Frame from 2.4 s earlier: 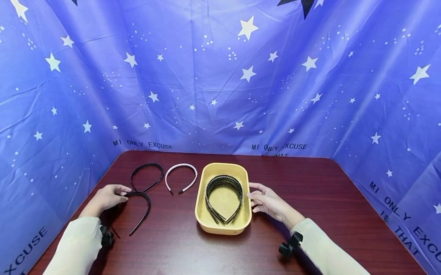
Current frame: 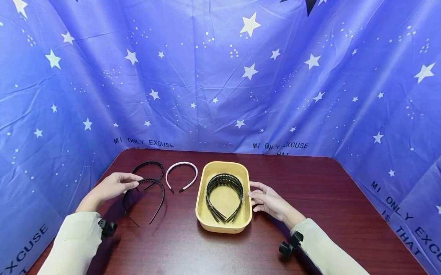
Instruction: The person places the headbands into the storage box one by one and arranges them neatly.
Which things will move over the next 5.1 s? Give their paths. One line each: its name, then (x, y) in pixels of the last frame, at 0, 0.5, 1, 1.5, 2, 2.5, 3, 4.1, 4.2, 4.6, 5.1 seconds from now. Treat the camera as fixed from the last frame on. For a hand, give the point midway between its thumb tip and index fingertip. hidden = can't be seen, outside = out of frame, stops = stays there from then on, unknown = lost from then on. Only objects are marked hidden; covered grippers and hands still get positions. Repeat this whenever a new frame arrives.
black toothed headband: (144, 199) (156, 192) (172, 189) (188, 186) (201, 186) (211, 187) (221, 190) (224, 193) stops
left hand: (142, 183) (151, 177) (167, 173) (181, 172) (193, 171) (204, 171) (213, 172) (219, 174) stops

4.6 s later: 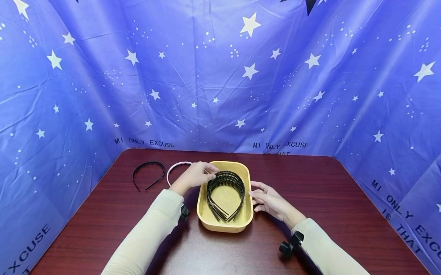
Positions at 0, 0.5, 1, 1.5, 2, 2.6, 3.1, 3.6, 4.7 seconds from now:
left hand: (219, 175) (220, 175) (218, 172) (198, 161) (182, 156) (176, 162) (177, 166) (178, 166) (175, 162)

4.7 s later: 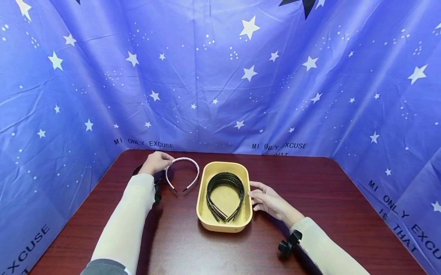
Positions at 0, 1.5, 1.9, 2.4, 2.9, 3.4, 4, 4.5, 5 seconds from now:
pale pink headband: (183, 173) (196, 168) (204, 170) (214, 178) (222, 186) (225, 189) stops
left hand: (175, 162) (185, 156) (194, 157) (205, 164) (212, 173) (214, 178) stops

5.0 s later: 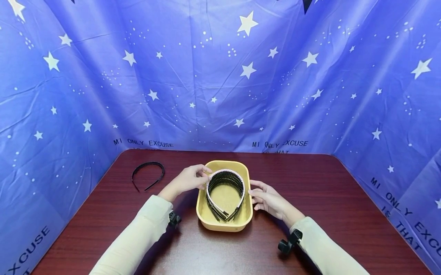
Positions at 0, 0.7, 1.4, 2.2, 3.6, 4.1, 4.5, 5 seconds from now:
black toothed headband: (148, 176) (148, 176) (148, 176) (148, 176) (149, 176) (149, 175) (152, 174) (155, 170)
left hand: (212, 177) (194, 165) (175, 160) (151, 159) (135, 169) (135, 170) (137, 170) (142, 167)

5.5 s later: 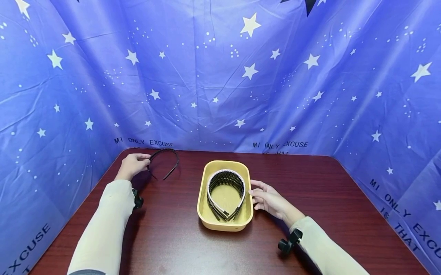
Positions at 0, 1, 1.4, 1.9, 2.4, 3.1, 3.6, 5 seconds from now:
black toothed headband: (163, 163) (177, 159) (189, 158) (201, 163) (213, 173) (224, 184) (226, 187) hidden
left hand: (151, 160) (166, 151) (177, 149) (188, 154) (200, 164) (210, 173) (212, 178) unknown

